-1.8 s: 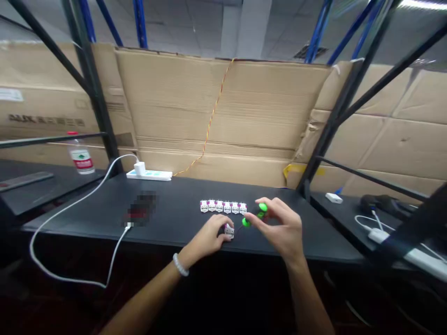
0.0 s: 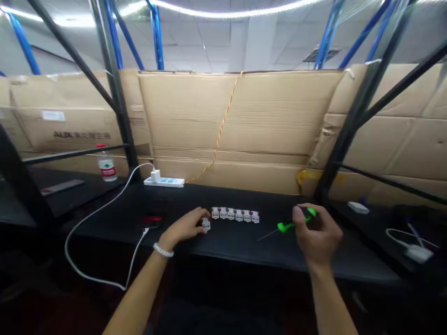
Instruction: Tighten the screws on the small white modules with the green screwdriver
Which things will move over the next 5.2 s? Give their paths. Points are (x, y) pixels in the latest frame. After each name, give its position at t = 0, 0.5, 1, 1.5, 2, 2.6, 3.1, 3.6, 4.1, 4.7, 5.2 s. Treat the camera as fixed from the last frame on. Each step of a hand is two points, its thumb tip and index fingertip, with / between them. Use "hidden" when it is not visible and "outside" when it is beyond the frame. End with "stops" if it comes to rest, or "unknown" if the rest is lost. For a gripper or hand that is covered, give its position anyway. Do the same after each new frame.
green and black screwdriver: (288, 225) (279, 216) (270, 222) (266, 222) (267, 223) (267, 225) (266, 226) (259, 224) stops
small white module: (206, 224) (219, 237) (241, 243) stops
left hand: (205, 231)/(211, 220) (221, 248)/(225, 232) (244, 257)/(247, 236) stops
right hand: (294, 207)/(297, 209) (291, 203)/(286, 203) (277, 207)/(273, 207) (273, 208)/(270, 207) (267, 209)/(271, 208) (263, 212)/(274, 212) (261, 213)/(272, 211) (258, 214)/(268, 207) (271, 213)/(273, 202) (262, 216)/(262, 201) (264, 217)/(269, 197)

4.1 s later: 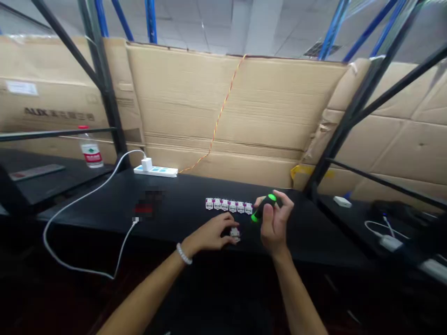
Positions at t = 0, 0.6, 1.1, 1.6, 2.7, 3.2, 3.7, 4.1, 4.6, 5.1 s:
right hand: (266, 205)/(269, 194) (257, 208)/(258, 193) (259, 209)/(266, 189) (260, 205)/(267, 193) (254, 206)/(261, 190) (260, 203)/(267, 187) (262, 205)/(262, 186) (258, 206)/(264, 189) stops

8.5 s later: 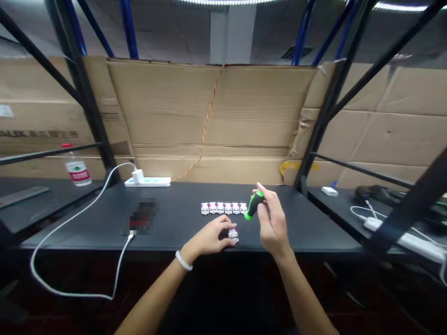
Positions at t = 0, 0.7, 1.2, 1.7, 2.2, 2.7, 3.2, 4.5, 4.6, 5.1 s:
green and black screwdriver: (250, 212) (251, 214) (250, 212) (257, 208) (263, 207) (268, 206) (272, 206) (243, 213) stops
left hand: (236, 245)/(240, 228) (236, 245)/(240, 228) (235, 245)/(240, 228) (232, 239)/(238, 236) (234, 234)/(234, 238) (230, 228)/(229, 231) (239, 227)/(237, 229) (228, 242)/(233, 228) stops
right hand: (260, 204)/(255, 186) (251, 205)/(255, 189) (252, 206)/(253, 186) (262, 200)/(265, 181) (267, 200)/(272, 181) (272, 198)/(276, 180) (274, 198)/(279, 180) (246, 203)/(249, 191) stops

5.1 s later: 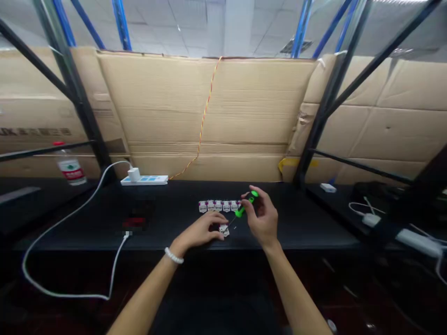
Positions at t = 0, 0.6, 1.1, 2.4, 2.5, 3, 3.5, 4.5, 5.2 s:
green and black screwdriver: (241, 210) (229, 210) (229, 209) (237, 209) stops
left hand: (225, 240)/(231, 225) (226, 240)/(229, 231) (222, 231)/(228, 230) stops
right hand: (243, 201)/(248, 188) (224, 199)/(228, 188) (227, 198)/(225, 187) (233, 199)/(238, 188) (236, 198)/(238, 187) (241, 197)/(241, 181) (242, 198)/(242, 183) (237, 203)/(241, 188) (239, 199)/(240, 185)

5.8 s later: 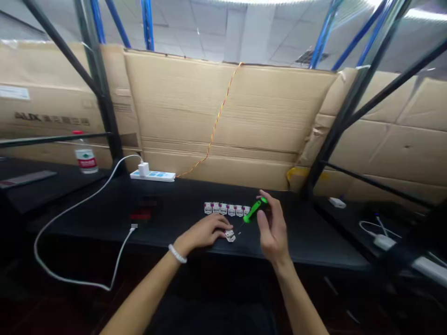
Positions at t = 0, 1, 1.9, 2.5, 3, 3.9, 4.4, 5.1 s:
right hand: (256, 210)/(258, 192) (246, 213)/(254, 195) (250, 212)/(256, 197) (252, 212)/(261, 198) (250, 210)/(260, 196) (250, 203)/(251, 185) (248, 203)/(248, 184) (253, 203)/(258, 183)

